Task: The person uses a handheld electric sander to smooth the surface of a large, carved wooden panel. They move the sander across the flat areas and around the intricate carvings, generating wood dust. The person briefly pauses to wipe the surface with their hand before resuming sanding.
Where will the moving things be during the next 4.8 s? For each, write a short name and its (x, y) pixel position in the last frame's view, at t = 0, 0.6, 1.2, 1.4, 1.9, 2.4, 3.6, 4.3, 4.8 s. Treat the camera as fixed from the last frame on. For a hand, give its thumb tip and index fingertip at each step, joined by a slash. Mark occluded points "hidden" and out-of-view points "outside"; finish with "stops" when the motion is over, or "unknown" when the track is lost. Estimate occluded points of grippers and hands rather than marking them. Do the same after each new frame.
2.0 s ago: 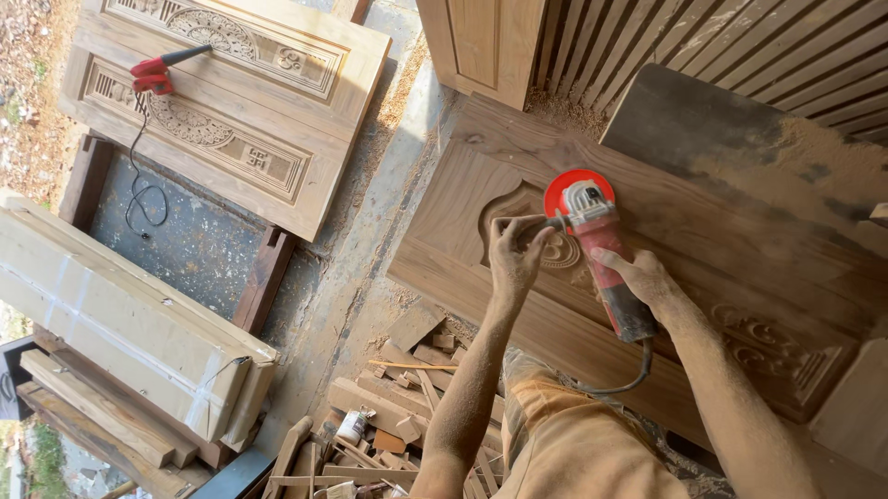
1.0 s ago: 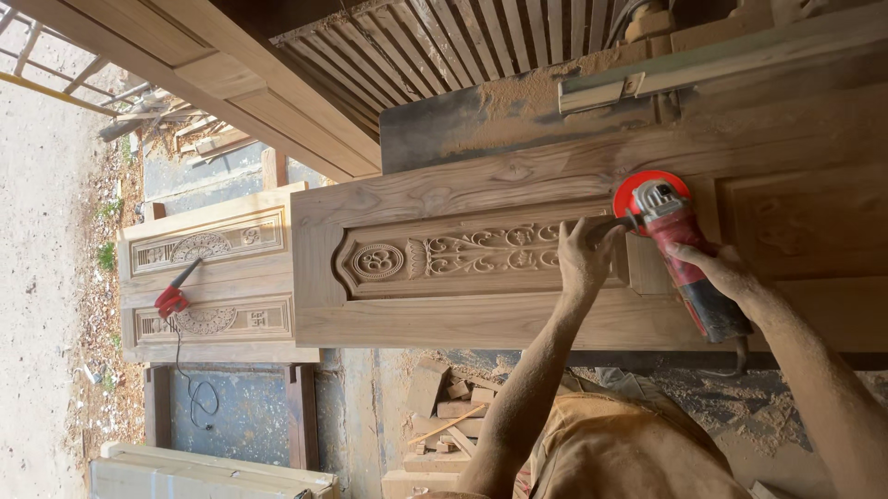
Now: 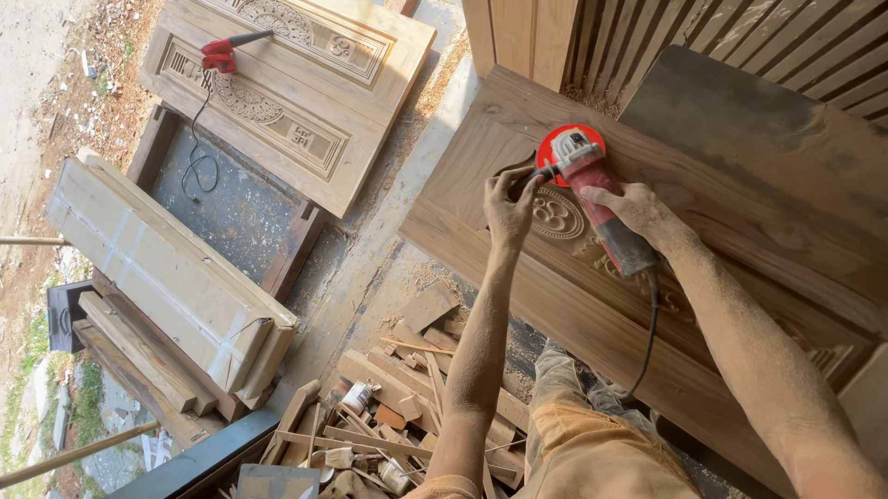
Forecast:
red angle grinder with sanding disc: (594, 191) (561, 180) (828, 352) outside outside (863, 453) outside outside (847, 297)
left hand: (540, 178)/(530, 170) (506, 173)/(498, 165) (781, 325)/(771, 305) (873, 382)/(858, 360) outside (782, 428)/(763, 401) (823, 315)/(797, 298) outside (783, 289)/(766, 276)
right hand: (585, 196)/(592, 204) (557, 172)/(561, 196) (827, 353)/(797, 364) outside/(861, 415) outside (839, 475)/(832, 453) outside/(868, 332) outside (848, 309)/(830, 326)

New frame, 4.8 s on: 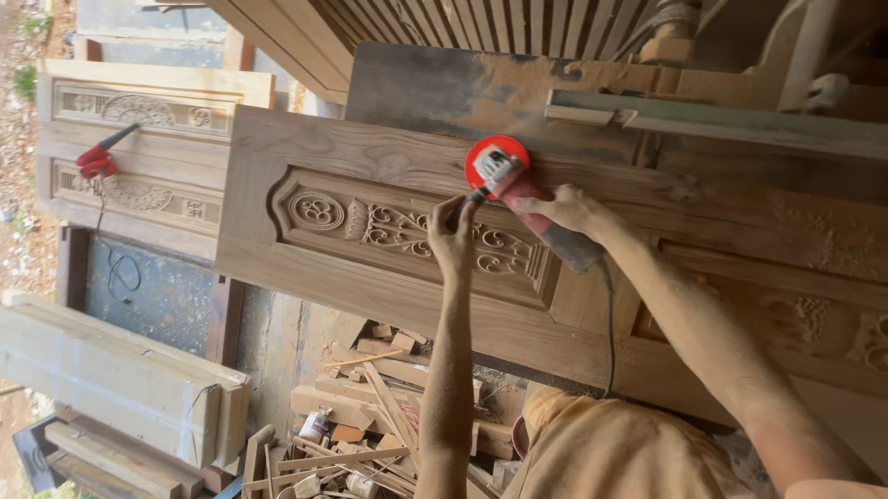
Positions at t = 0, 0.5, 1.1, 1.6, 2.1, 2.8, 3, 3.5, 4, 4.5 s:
red angle grinder with sanding disc: (524, 197) (636, 249) outside outside (768, 260) outside outside outside outside outside
left hand: (470, 208)/(462, 202) (579, 243)/(564, 233) (850, 300)/(820, 284) outside (703, 252)/(685, 240) (849, 265)/(821, 251) outside outside outside outside
right hand: (522, 207)/(541, 223) (633, 252)/(647, 273) outside/(880, 339) outside (765, 264)/(756, 275) outside outside outside outside outside

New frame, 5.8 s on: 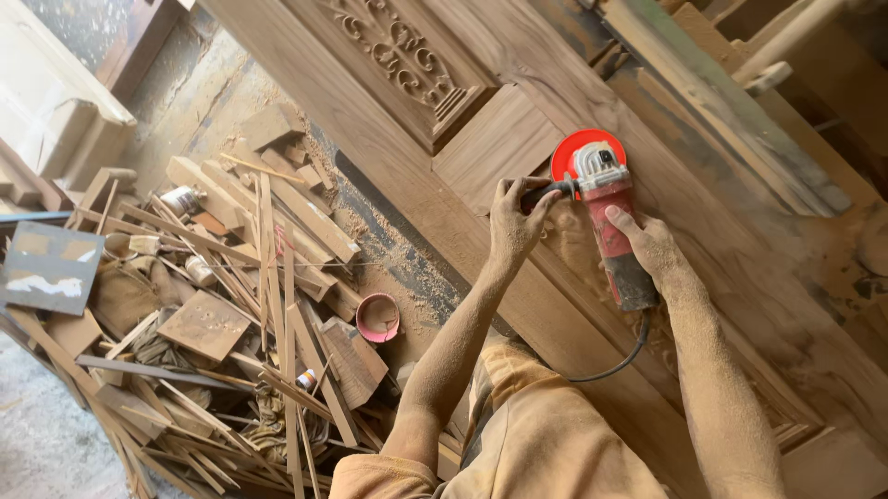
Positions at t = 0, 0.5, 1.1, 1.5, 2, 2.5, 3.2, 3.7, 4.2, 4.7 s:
red angle grinder with sanding disc: (608, 212) (681, 290) (757, 405) (816, 494) outside (778, 443) (641, 301) (530, 199) (531, 185) (517, 193)
left hand: (556, 195)/(544, 181) (636, 265)/(625, 249) (731, 378)/(722, 357) (799, 449)/(792, 429) outside/(879, 485) (785, 397)/(779, 376) (626, 248)/(621, 231) (499, 151)/(491, 138) (497, 143)/(489, 131) (474, 155)/(469, 144)
right hand: (613, 211)/(607, 229) (682, 289)/(665, 297) (760, 412)/(726, 408) (825, 497)/(781, 488) outside/(783, 495) (788, 449)/(741, 429) (652, 305)/(619, 306) (537, 197)/(518, 209) (532, 185)/(524, 206) (524, 193)/(527, 178)

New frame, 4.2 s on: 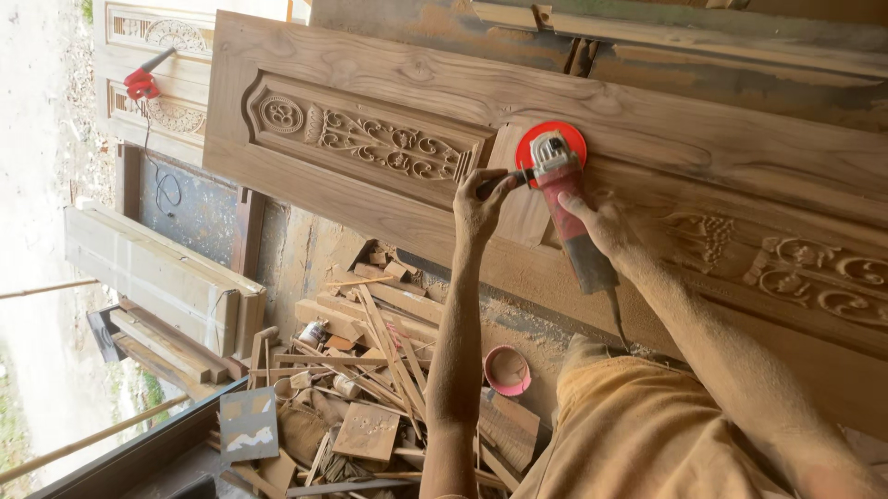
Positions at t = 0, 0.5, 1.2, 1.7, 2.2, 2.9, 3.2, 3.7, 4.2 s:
red angle grinder with sanding disc: (565, 197) (553, 211) (635, 200) (812, 256) outside outside outside outside outside
left hand: (513, 179)/(503, 172) (499, 199)/(491, 192) (574, 188)/(566, 182) (752, 235)/(738, 222) outside outside outside outside outside
right hand: (565, 196)/(571, 216) (556, 211)/(556, 193) (638, 208)/(640, 230) (812, 267)/(797, 288) outside outside outside outside outside

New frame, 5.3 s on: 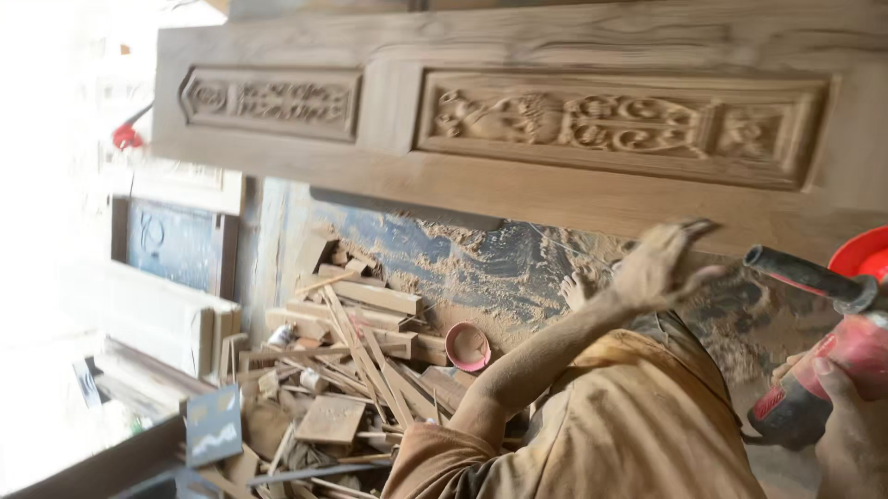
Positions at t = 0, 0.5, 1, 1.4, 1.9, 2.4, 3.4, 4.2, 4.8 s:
red angle grinder with sanding disc: (844, 347) (790, 348) (727, 309) (606, 221) (455, 272) (420, 232) (400, 228) (388, 218) (363, 242)
left hand: (722, 275)/(717, 219) (532, 241)/(497, 200) (629, 396)/(652, 339) (591, 337)/(582, 299) (515, 329)/(510, 308) (462, 283)/(460, 284) (398, 277)/(419, 267) (396, 266)/(417, 264) (415, 294)/(421, 282)
right hand: (822, 368)/(821, 372) (763, 361)/(756, 362) (730, 329)/(721, 313) (588, 270)/(582, 260) (457, 302)/(459, 290) (409, 250)/(415, 239) (388, 246)/(406, 238) (377, 236)/(390, 239) (360, 264)/(372, 247)

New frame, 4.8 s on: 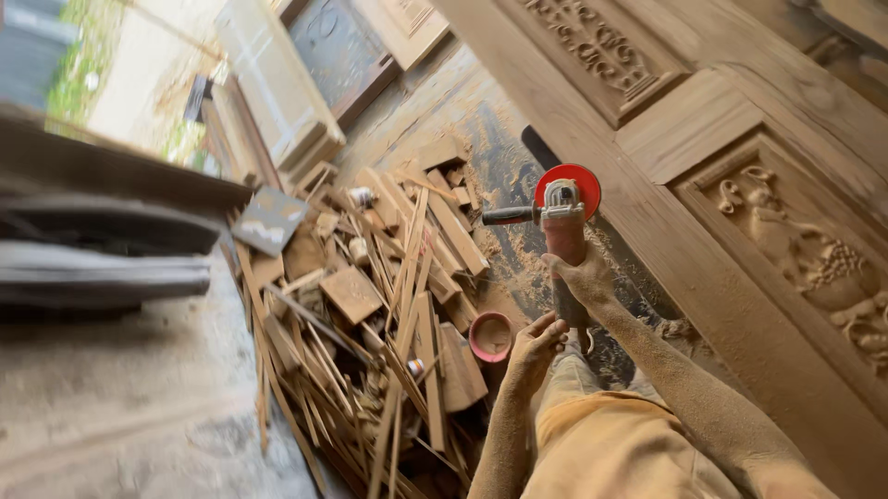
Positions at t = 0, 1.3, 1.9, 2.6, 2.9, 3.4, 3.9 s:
red angle grinder with sanding disc: (565, 243) outside (495, 435) (547, 355) (550, 348) (563, 364) (563, 364)
left hand: (563, 322)/(568, 310) outside (519, 458)/(505, 462) (554, 376)/(539, 372) (558, 359)/(544, 356) (570, 385)/(554, 388) (550, 418)/(545, 417)
right hand: (546, 259)/(561, 249) outside (689, 385)/(695, 360) (609, 354)/(612, 337) (620, 344)/(622, 331) (636, 340)/(638, 323) (755, 354)/(756, 309)

